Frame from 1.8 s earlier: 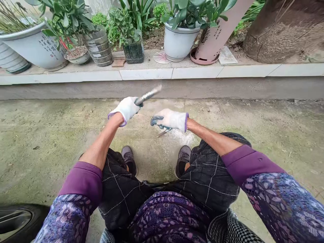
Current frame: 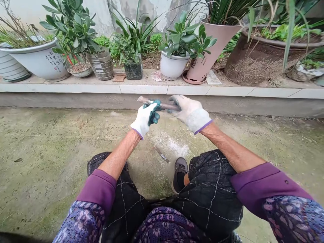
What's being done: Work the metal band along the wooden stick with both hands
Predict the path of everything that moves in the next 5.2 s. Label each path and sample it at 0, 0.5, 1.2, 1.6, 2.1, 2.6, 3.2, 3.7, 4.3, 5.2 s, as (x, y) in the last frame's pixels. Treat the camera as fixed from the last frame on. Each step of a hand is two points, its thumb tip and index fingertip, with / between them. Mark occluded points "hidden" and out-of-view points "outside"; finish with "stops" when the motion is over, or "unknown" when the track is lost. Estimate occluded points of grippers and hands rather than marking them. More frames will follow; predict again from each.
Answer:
thick wooden stick with silver band: (159, 105) (167, 101) (169, 108) (170, 112) (171, 114) (166, 111) (176, 96) (171, 114) hidden hidden
small thin stick wound with wire: (163, 156) (155, 154) (151, 155) (153, 152) (151, 148) (151, 150) (158, 151) (149, 152) (153, 150) (152, 151)
left hand: (159, 101)/(158, 103) (161, 117)/(164, 118) (159, 133)/(160, 133) (160, 127)/(164, 127) (161, 128)/(164, 128) (160, 122)/(164, 116) (160, 124)/(164, 125) (162, 132)/(166, 132) (156, 130)/(159, 130) (156, 127)/(159, 127)

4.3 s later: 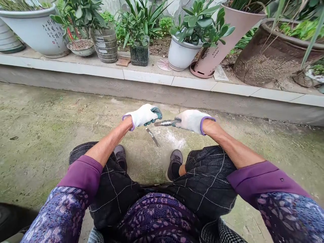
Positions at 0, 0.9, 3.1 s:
small thin stick wound with wire: (153, 138) (152, 139) (145, 146)

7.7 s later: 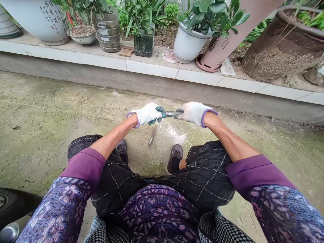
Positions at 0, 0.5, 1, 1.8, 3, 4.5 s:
thick wooden stick with silver band: (173, 114) (170, 121) (174, 108) hidden (167, 124) (169, 115)
small thin stick wound with wire: (152, 136) (152, 136) (153, 135) (157, 131) (146, 138) (150, 123)
left hand: (162, 118)/(166, 118) (162, 115)/(166, 116) (162, 119)/(168, 118) (161, 118)/(166, 118) (160, 111)/(163, 112) (160, 107)/(162, 108)
right hand: (174, 117)/(178, 116) (176, 125)/(176, 126) (175, 112)/(177, 112) unknown

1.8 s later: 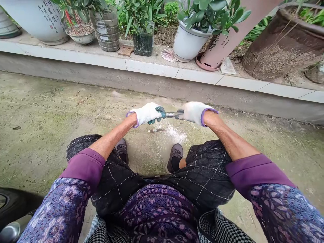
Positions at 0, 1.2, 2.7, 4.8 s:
thick wooden stick with silver band: hidden (166, 123) (169, 114) hidden
small thin stick wound with wire: (156, 130) (146, 137) (150, 123) (145, 143)
left hand: (161, 117)/(165, 117) (160, 110)/(163, 111) (159, 106)/(161, 107) (158, 117)/(163, 117)

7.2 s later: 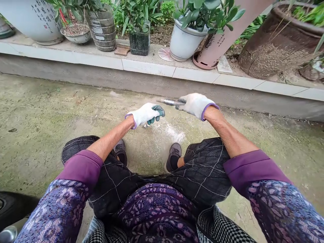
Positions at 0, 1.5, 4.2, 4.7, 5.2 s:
thick wooden stick with silver band: (175, 103) (170, 114) (166, 108) (170, 97) (171, 110)
small thin stick wound with wire: hidden (147, 130) (154, 132) (145, 135) (153, 135)
right hand: (177, 109)/(180, 109) (173, 117)/(175, 115) (170, 118)/(169, 116) (173, 105)/(173, 104) (174, 115)/(175, 114)

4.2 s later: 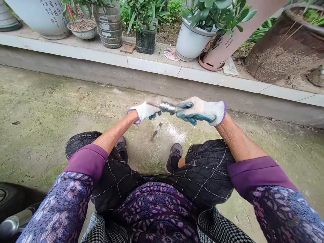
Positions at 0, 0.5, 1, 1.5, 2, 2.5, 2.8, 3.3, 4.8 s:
thick wooden stick with silver band: (171, 108) (174, 97) (175, 109) (170, 116) (179, 90) (172, 116) (176, 93) hidden (147, 91)
small thin stick wound with wire: (156, 131) (148, 134) (156, 134) (149, 127) (153, 132) (152, 132) (152, 136) (148, 129) (149, 126)
left hand: (161, 111)/(164, 112) (164, 115)/(170, 116) (162, 113)/(166, 114) (161, 109)/(164, 110) (163, 113)/(168, 115) (160, 115)/(165, 117) (164, 108)/(167, 109) (161, 115)/(163, 116) (155, 76)/(160, 84)
right hand: (174, 118)/(173, 116) (177, 105)/(178, 104) (178, 115)/(179, 114) (176, 121)/(175, 120) (181, 101)/(181, 100) (178, 119)/(179, 118) (178, 103)/(178, 101) unknown

